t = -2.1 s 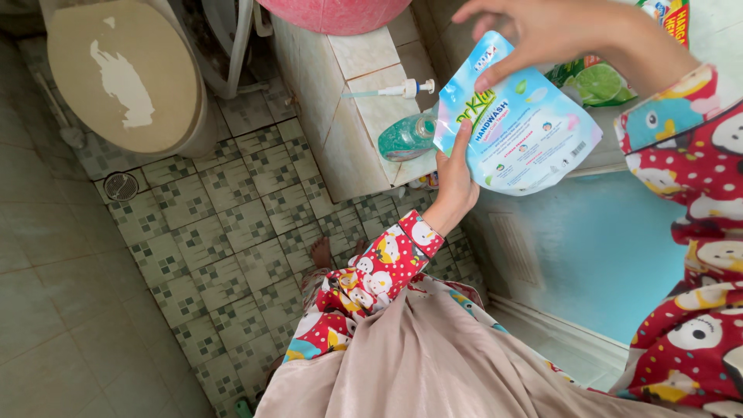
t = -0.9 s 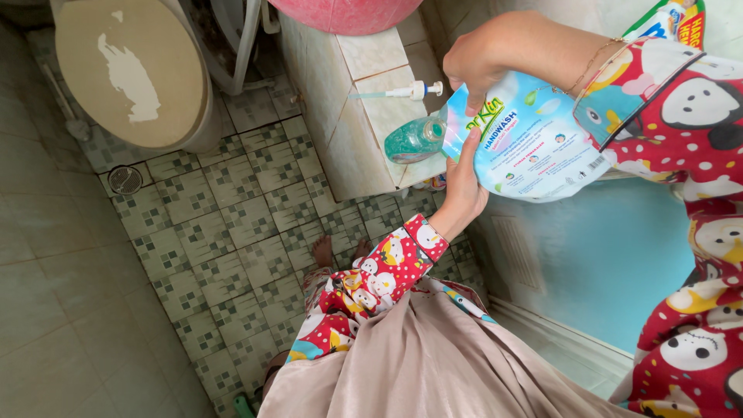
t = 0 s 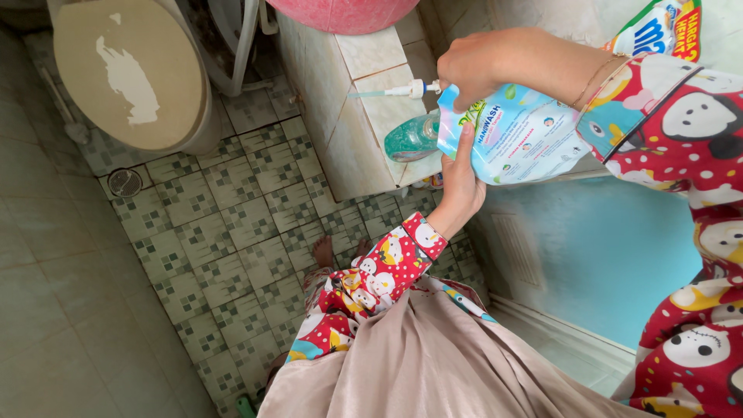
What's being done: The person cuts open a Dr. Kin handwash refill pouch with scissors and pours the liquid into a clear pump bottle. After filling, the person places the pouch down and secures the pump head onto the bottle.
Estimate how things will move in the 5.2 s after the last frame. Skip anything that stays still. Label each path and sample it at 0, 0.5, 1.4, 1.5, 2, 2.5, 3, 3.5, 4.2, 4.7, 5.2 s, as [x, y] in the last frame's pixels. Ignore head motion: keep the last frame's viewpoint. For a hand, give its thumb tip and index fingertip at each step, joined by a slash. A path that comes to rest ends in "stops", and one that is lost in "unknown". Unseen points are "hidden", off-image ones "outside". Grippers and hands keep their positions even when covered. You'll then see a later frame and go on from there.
light blue Dr Klin handwash refill pouch: [512, 128] [506, 130] [499, 134] [498, 133] [495, 135] [514, 137] [510, 149] [513, 158] [499, 167] [508, 182] [480, 164]
left hand: [465, 128]/[477, 117] [467, 128]/[478, 117] [451, 127]/[468, 117] [450, 126]/[466, 115] [456, 129]/[466, 118] [485, 151]/[487, 136] [485, 165]/[490, 159] [470, 207]/[463, 193] [466, 213]/[470, 197] [470, 213]/[467, 201] [458, 224]/[463, 199]
right hand: [464, 113]/[450, 93] [460, 124]/[451, 98] [455, 126]/[462, 97] [455, 124]/[459, 95] [453, 126]/[471, 95] [471, 129]/[484, 91] [504, 213]/[508, 168] [479, 219]/[485, 201] [484, 227]/[480, 210] [477, 207]/[471, 212] [490, 216]/[481, 213]

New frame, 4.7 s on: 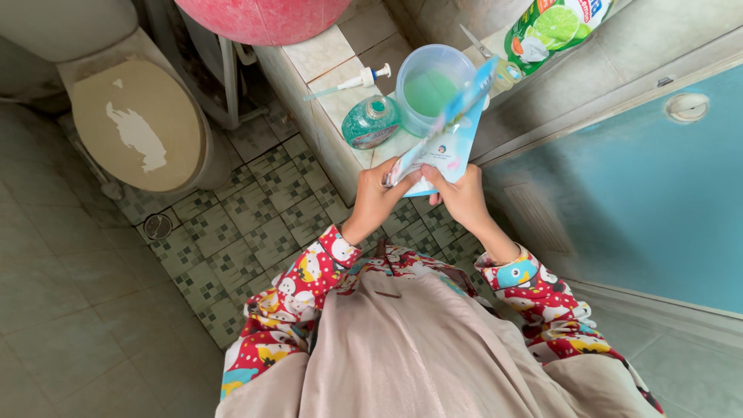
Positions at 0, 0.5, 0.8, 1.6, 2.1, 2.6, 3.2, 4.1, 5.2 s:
light blue Dr Klin handwash refill pouch: [447, 137] [414, 128] [426, 132] [440, 131] [451, 132] [446, 138] [433, 134] [446, 175] [451, 155]
left hand: [417, 176]/[413, 166] [407, 189]/[410, 165] [418, 178]/[412, 162] [418, 169]/[415, 161] [423, 171]/[419, 159] [427, 171]/[423, 155] [419, 171]/[417, 166] [429, 193]/[428, 184] [424, 181]/[421, 183]
right hand: [425, 169]/[424, 176] [437, 174]/[432, 175] [429, 181]/[425, 170] [424, 183]/[425, 163] [432, 157]/[429, 164] [436, 167]/[435, 153] [439, 178]/[432, 163] [458, 189]/[450, 172] [455, 179]/[450, 164]

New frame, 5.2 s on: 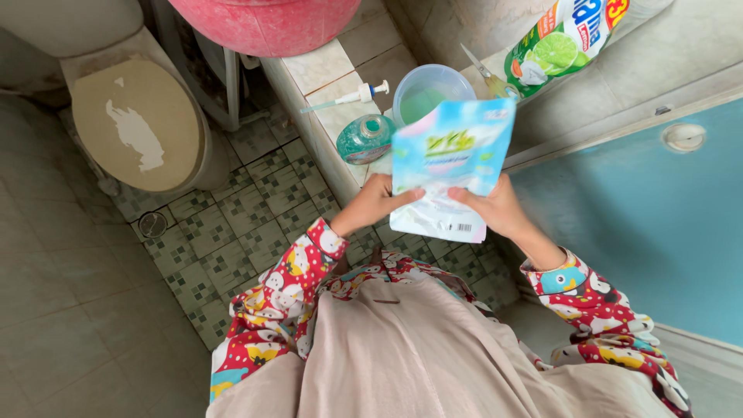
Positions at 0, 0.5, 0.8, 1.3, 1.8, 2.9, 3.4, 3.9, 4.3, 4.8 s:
light blue Dr Klin handwash refill pouch: [448, 170] [450, 173] [445, 172] [442, 169] [431, 172] [448, 176] [449, 173] [450, 154] [459, 142] [466, 131]
left hand: [420, 195]/[418, 196] [423, 187]/[423, 191] [429, 190]/[424, 182] [426, 185]/[427, 180] [421, 181]/[418, 176] [425, 189]/[430, 181] [433, 174]/[434, 163] [429, 161]/[430, 143] [434, 147]/[438, 133] [440, 140]/[445, 130]
right hand: [451, 194]/[447, 179] [452, 192]/[449, 179] [447, 193]/[448, 180] [449, 181]/[446, 173] [433, 177]/[432, 162] [467, 164]/[464, 160] [469, 164]/[469, 160] [447, 149]/[448, 136] [452, 131]/[451, 119] [462, 120]/[459, 112]

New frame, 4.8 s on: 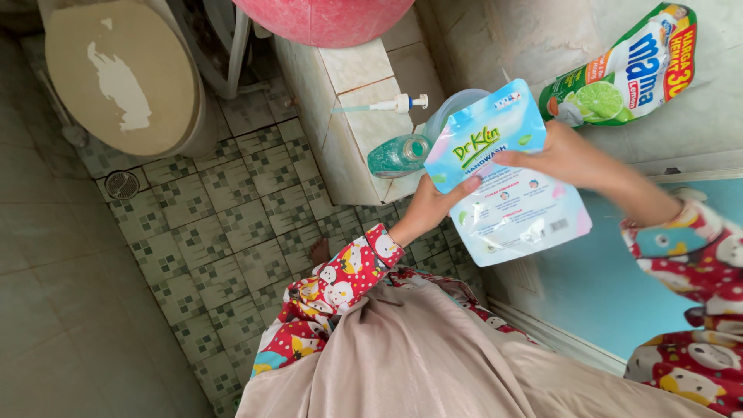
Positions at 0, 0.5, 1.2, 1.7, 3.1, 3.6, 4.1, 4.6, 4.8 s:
light blue Dr Klin handwash refill pouch: [502, 175] [491, 182] [489, 189] [488, 189] [505, 174] [513, 173] [514, 168] stops
left hand: [474, 181]/[478, 168] [470, 179]/[468, 160] [471, 184]/[470, 166] [472, 182]/[471, 165] [480, 158]/[481, 143] [474, 155]/[479, 139] [476, 158]/[481, 145] [468, 152]/[479, 140] [468, 149]/[478, 138]
right hand: [501, 165]/[497, 154] [498, 174]/[484, 150] [531, 168]/[506, 130] [518, 160]/[513, 154] [496, 135]/[503, 117] [493, 136]/[503, 119] [490, 134]/[504, 119] [488, 130]/[503, 116] [489, 129]/[503, 113]

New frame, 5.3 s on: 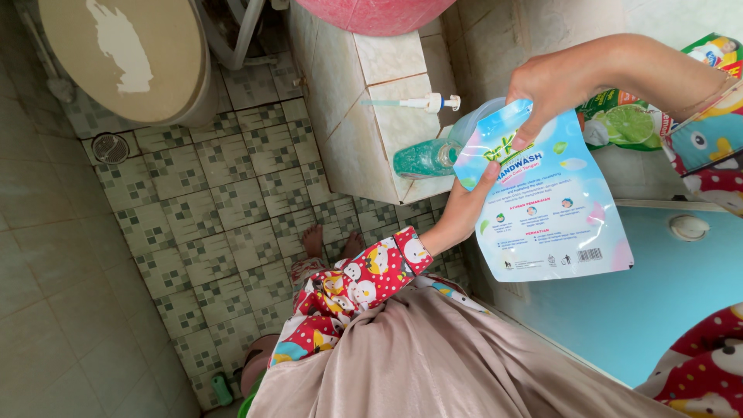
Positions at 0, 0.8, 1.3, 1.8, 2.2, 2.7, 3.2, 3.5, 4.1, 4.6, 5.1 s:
light blue Dr Klin handwash refill pouch: [540, 190] [535, 191] [539, 191] [528, 193] [535, 190] [535, 190] [535, 189] [538, 189] [539, 188] [519, 191] [523, 186]
right hand: [516, 154]/[532, 135] [506, 151]/[533, 135] [512, 156]/[516, 134] [499, 153]/[516, 137] [500, 149]/[523, 131] [507, 141]/[526, 134] [503, 137]/[513, 125] [505, 144]/[508, 124] [500, 152]/[502, 130] [490, 148]/[493, 124] [497, 144]/[496, 121]

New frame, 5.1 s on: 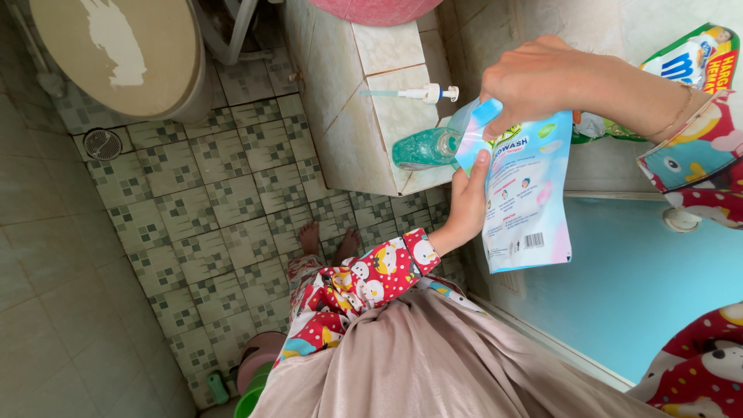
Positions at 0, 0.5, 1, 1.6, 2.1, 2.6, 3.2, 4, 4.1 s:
light blue Dr Klin handwash refill pouch: [521, 181] [527, 182] [544, 183] [522, 182] [530, 180] [534, 176] [538, 177] [522, 182] [523, 180]
left hand: [481, 156]/[499, 152] [478, 153]/[496, 155] [483, 155]/[501, 167] [478, 155]/[495, 153] [478, 160]/[489, 164] [479, 155]/[494, 162] [478, 156]/[495, 163] [479, 161]/[490, 158] [480, 161]/[491, 157]
right hand: [496, 138]/[495, 115] [493, 140]/[495, 117] [500, 150]/[487, 125] [488, 143]/[490, 125] [483, 150]/[492, 128] [477, 152]/[490, 124] [491, 147]/[487, 111] [487, 127]/[478, 103] [483, 130]/[474, 104]

